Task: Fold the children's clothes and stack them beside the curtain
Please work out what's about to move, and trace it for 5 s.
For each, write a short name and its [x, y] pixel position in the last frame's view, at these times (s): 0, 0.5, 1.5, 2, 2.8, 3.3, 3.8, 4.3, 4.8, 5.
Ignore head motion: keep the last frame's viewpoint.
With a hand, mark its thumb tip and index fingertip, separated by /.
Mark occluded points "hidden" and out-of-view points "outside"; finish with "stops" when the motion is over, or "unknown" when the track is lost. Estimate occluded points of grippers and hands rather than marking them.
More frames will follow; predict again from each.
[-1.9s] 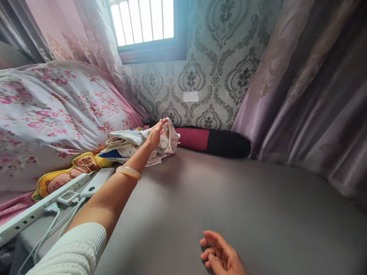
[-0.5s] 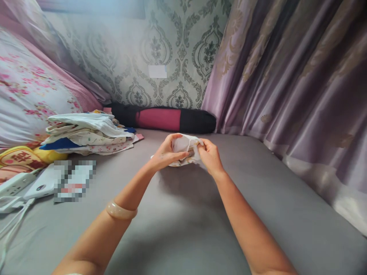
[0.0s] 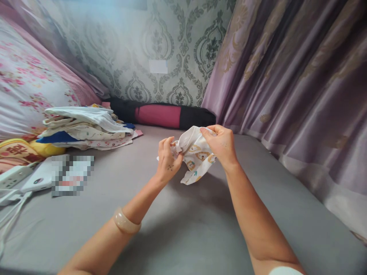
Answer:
white lion-print baby shirt: [194, 153] [204, 154] [186, 190] [199, 123] [192, 137] [193, 134] [193, 129] [191, 144] [191, 167] [188, 178]
left hand: [180, 153]/[177, 138] [178, 158]/[178, 158] [127, 95]/[131, 93] [166, 103]/[166, 106] [170, 102]/[166, 105] [172, 103]/[169, 105] unknown
right hand: [201, 128]/[202, 132] [217, 119]/[217, 124] [241, 136]/[236, 134] [235, 107]/[232, 111] [230, 112]/[227, 116] [230, 108]/[224, 111] [222, 106]/[223, 110] [228, 116]/[227, 115] [260, 133]/[249, 129] [253, 131]/[247, 131]

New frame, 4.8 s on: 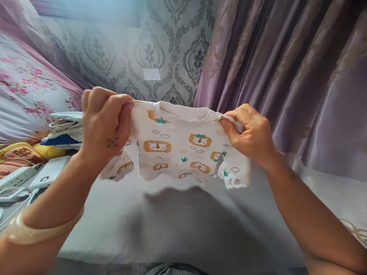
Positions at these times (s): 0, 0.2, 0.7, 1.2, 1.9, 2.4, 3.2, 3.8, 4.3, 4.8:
white lion-print baby shirt: [178, 147] [176, 156] [178, 184] [178, 185] [179, 175] [179, 175] [183, 173] [179, 169] stops
left hand: [131, 109]/[134, 102] [130, 105]/[133, 102] [161, 147]/[161, 149] [163, 150]/[162, 151] [165, 145]/[165, 147] [170, 146]/[168, 148] [190, 155]/[192, 155] [199, 160]/[202, 156] stops
right hand: [222, 120]/[220, 120] [219, 119]/[218, 121] [197, 152]/[197, 153] [195, 156]/[196, 156] [194, 148]/[194, 149] [190, 148]/[191, 148] [221, 160]/[222, 162] [220, 162]/[220, 163] [200, 173]/[198, 176] [210, 174]/[212, 176]

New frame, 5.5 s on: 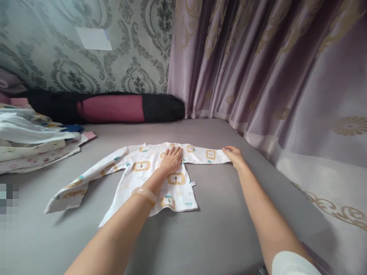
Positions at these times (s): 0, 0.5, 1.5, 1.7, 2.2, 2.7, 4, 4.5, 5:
left hand: [181, 156]/[182, 149] [184, 156]/[183, 149] [195, 199]/[190, 191] [194, 218]/[190, 205] [191, 201]/[191, 204] [183, 198]/[184, 202] [124, 207]/[114, 218] [115, 204]/[109, 198] unknown
right hand: [222, 149]/[223, 147] [222, 149]/[217, 147] [188, 161]/[184, 162] [187, 161]/[183, 163] [188, 159]/[185, 164] [178, 167]/[172, 163] [191, 195]/[199, 200] [192, 189]/[199, 193] [162, 160]/[166, 152]

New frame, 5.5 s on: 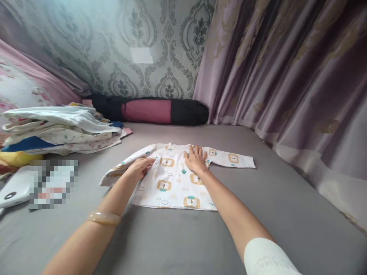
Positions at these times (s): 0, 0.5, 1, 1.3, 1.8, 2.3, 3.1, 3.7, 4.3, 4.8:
left hand: [159, 158]/[154, 160] [153, 165]/[156, 157] [136, 164]/[135, 161] [123, 175]/[115, 170] [105, 157]/[109, 148] [117, 161]/[117, 150] [141, 155]/[144, 157] [160, 159]/[165, 156] [171, 150]/[167, 145] [172, 156]/[170, 149]
right hand: [186, 152]/[190, 146] [186, 152]/[191, 146] [174, 156]/[174, 150] [158, 157]/[156, 153] [153, 155]/[155, 149] [153, 155]/[155, 148] [143, 197]/[140, 194] [167, 166]/[163, 164] [186, 150]/[192, 145] [184, 156]/[189, 149]

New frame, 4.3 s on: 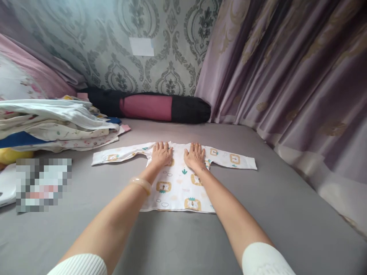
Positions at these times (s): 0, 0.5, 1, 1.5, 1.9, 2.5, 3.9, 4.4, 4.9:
left hand: [172, 149]/[167, 143] [172, 155]/[170, 147] [166, 188]/[168, 174] [170, 184]/[172, 174] [205, 175]/[209, 172] [211, 181]/[211, 169] [205, 158]/[206, 154] [208, 161]/[206, 153] [212, 161]/[207, 150]
right hand: [187, 150]/[193, 144] [185, 156]/[190, 148] [186, 201]/[183, 184] [215, 169]/[211, 172] [210, 164]/[208, 169] [212, 163]/[211, 166] [248, 163]/[251, 163] [248, 144]/[250, 143] [227, 129]/[227, 127]

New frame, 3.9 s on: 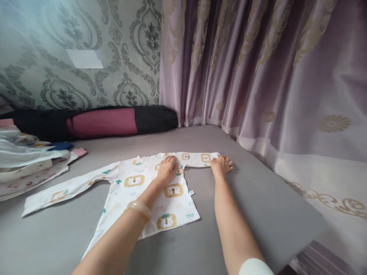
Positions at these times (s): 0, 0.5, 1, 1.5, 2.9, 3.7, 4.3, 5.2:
left hand: [176, 164]/[178, 160] [181, 166]/[178, 158] [184, 166]/[178, 155] [167, 165]/[166, 158] [128, 162]/[136, 159] [131, 169]/[135, 163] [134, 170]/[135, 163] [134, 171]/[137, 163]
right hand: [216, 159]/[220, 158] [212, 142]/[213, 140] [188, 133]/[188, 131] [171, 139]/[174, 138] [131, 176]/[122, 168] [178, 171]/[177, 169] [152, 165]/[158, 156] [176, 161]/[176, 162]

